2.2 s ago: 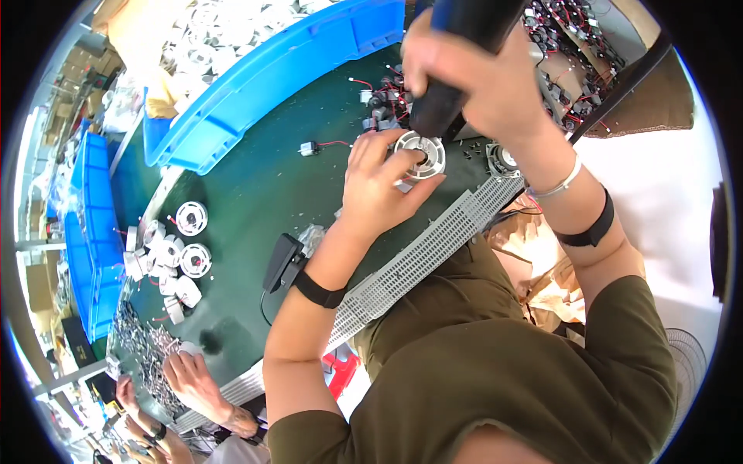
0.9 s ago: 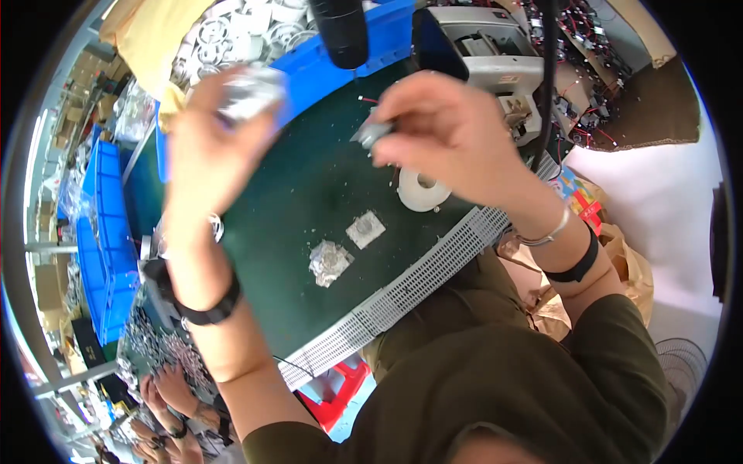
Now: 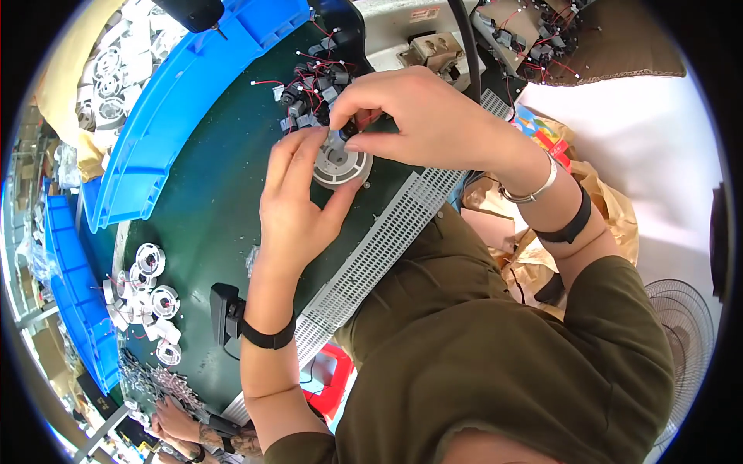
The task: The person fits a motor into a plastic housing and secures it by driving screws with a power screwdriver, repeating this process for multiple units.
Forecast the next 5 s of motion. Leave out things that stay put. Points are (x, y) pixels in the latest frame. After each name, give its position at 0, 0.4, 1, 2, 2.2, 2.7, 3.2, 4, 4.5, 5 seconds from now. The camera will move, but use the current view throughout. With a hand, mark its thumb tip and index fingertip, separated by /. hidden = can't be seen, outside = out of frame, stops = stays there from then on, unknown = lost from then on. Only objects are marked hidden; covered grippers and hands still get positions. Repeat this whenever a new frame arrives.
black power screwdriver: (192, 12) (192, 12) (192, 12) outside (484, 13) (468, 29) (492, 49) (347, 70) (342, 84) (328, 81)
small gray motor with red wires: (347, 130) (335, 160) hidden (334, 158) (333, 155) (334, 156) (331, 155) (343, 153) stops
left hand: (353, 179)/(327, 124) (355, 177)/(319, 116) (363, 173)/(323, 113) (353, 182)/(341, 158) (348, 177)/(334, 156) (347, 180)/(334, 159) (343, 183)/(331, 159) (355, 180)/(349, 156) stops
right hand: (358, 146)/(344, 126) (353, 153)/(346, 149) (363, 150)/(361, 143) unknown

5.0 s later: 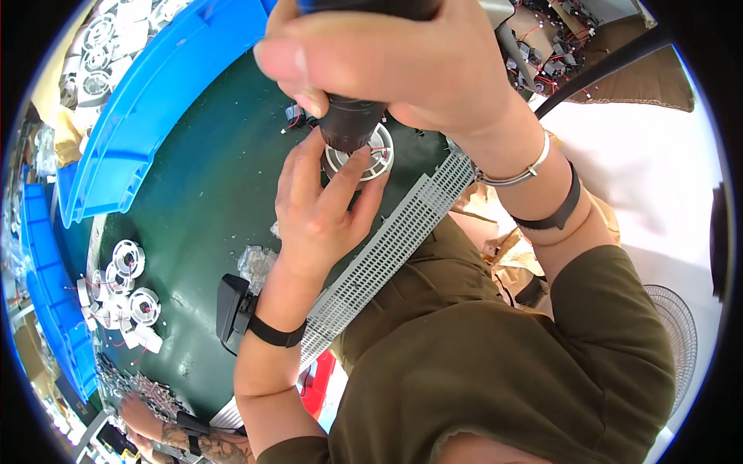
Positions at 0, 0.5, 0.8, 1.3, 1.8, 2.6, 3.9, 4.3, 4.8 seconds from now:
black power screwdriver: (358, 70) outside outside stops
round white plastic housing: (359, 151) (187, 183) (153, 274) stops
round white plastic housing: hidden hidden hidden hidden hidden (110, 98) (356, 147) (356, 163) (355, 155)
small gray motor with red wires: (359, 151) (187, 182) (143, 260) hidden hidden hidden hidden hidden hidden
small gray motor with red wires: hidden hidden hidden (256, 42) (278, 99) (341, 169) (390, 111) (364, 148) (354, 152)
left hand: (372, 177)/(364, 152) (211, 193)/(173, 176) (114, 241)/(85, 233) (93, 99)/(79, 102) (92, 94)/(73, 102) (125, 103)/(105, 98) (366, 172)/(340, 125) (378, 182)/(338, 126) (386, 186)/(334, 131)

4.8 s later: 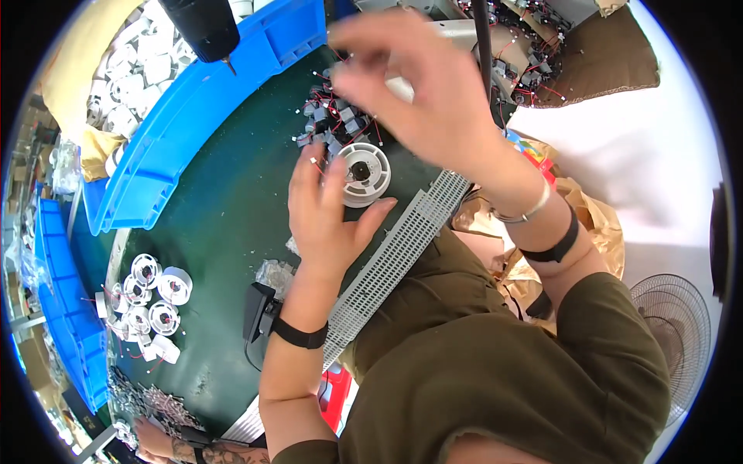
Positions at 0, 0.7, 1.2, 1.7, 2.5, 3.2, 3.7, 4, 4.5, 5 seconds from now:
black power screwdriver: (203, 26) (512, 50) (509, 58) (535, 77) (413, 95) (412, 102) (327, 11) stops
round white plastic housing: (361, 173) (358, 172) (362, 171) (365, 169) (363, 172) (367, 173) (170, 254) stops
round white plastic housing: hidden hidden hidden hidden hidden hidden hidden hidden (110, 103) (373, 149)
small gray motor with red wires: (360, 171) (345, 176) (345, 178) (352, 174) (360, 170) (364, 172) (168, 255) (159, 254) hidden hidden
small gray motor with red wires: hidden hidden hidden hidden hidden hidden hidden hidden (309, 131) (395, 105)
left hand: (390, 200)/(342, 152) (357, 198)/(351, 174) (355, 200)/(352, 175) (363, 195)/(357, 172) (376, 189)/(364, 170) (381, 193)/(367, 172) (179, 258)/(156, 244) (111, 208)/(91, 200) (129, 111)/(102, 97) (384, 179)/(338, 123)
right hand: (340, 86)/(340, 53) outside outside/(502, 7) (541, 7)/(530, 1) (366, 5)/(380, 6) (331, 70)/(357, 41) (312, 12)/outside (334, 120)/(332, 121) (323, 140)/(302, 122) (401, 117)/(395, 93)

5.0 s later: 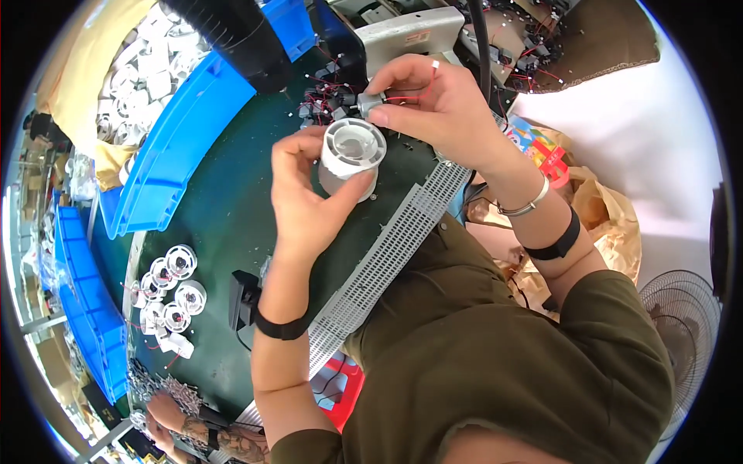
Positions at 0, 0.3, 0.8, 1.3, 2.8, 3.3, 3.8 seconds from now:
black power screwdriver: (234, 35) (234, 35) (234, 35) (199, 8) (389, 72) (364, 96) (367, 98)
round white plastic housing: (353, 148) (351, 168) stops
small gray motor with red wires: (370, 104) (358, 142) (347, 167) (349, 168) (344, 170) (349, 167) (349, 167)
left hand: (369, 177)/(320, 127) (356, 191)/(332, 151) (363, 204)/(303, 163) (361, 200)/(344, 167) (363, 192)/(346, 172) (367, 189)/(350, 168) (368, 189)/(352, 169)
right hand: (376, 116)/(369, 92) (373, 150)/(358, 131) (301, 53)/(307, 30) unknown

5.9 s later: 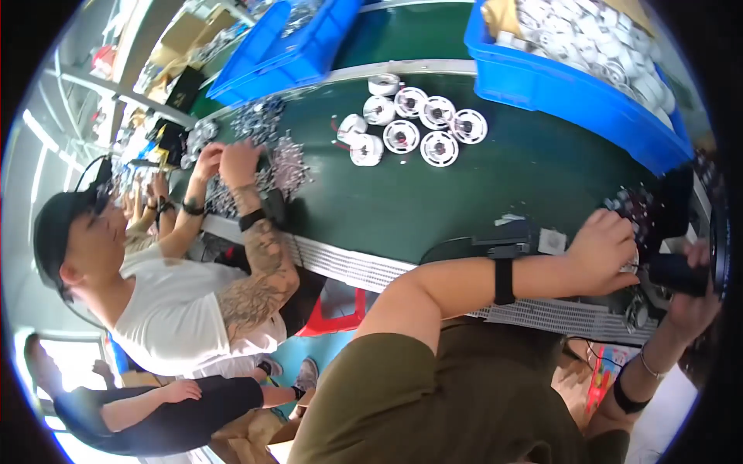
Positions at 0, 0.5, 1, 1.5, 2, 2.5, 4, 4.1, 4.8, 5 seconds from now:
black power screwdriver: (685, 274) (690, 282) (695, 291) (682, 287) (680, 280) (676, 284) (674, 273) (674, 273) (708, 287) hidden
round white plastic housing: (628, 258) (640, 264) (638, 271) (615, 268) (620, 268) (618, 269) (617, 267) (616, 268) (620, 274) (596, 189)
small gray motor with red wires: hidden hidden hidden (615, 267) (622, 267) hidden (617, 265) (617, 266) (619, 274) (594, 189)
left hand: (629, 289)/(628, 261) (627, 293)/(632, 270) (620, 295)/(621, 281) (604, 285)/(618, 269) (611, 283)/(625, 258) (612, 271)/(618, 263) (605, 287)/(617, 267) (605, 287)/(617, 267) (607, 294)/(616, 272) (587, 211)/(590, 178)

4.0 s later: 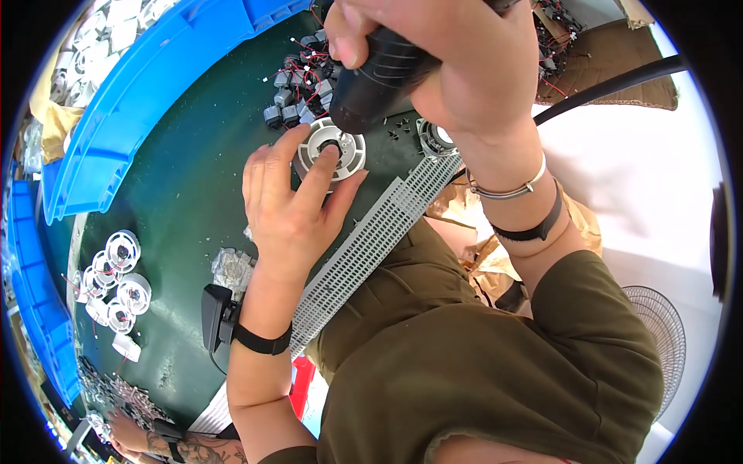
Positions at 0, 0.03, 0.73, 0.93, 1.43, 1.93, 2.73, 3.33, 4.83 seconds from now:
black power screwdriver: (389, 64) (389, 64) (471, 0) outside outside outside outside outside outside
round white plastic housing: (332, 148) (333, 149) (344, 148) (212, 145) (96, 267) (74, 313) hidden hidden hidden
round white plastic housing: hidden hidden hidden hidden hidden hidden (96, 58) (325, 155) (320, 156)
small gray motor with red wires: (330, 147) (330, 147) (343, 148) (210, 149) hidden hidden hidden hidden hidden
small gray motor with red wires: hidden hidden hidden hidden hidden hidden (296, 83) (336, 111) (318, 153)
left hand: (349, 175)/(328, 152) (350, 176)/(328, 152) (361, 177)/(336, 156) (235, 170)/(191, 154) (106, 263)/(90, 256) (82, 298)/(72, 304) (113, 49)/(85, 53) (352, 175)/(319, 118) (337, 182)/(327, 150)
right hand: outside outside (390, 9)/outside unknown

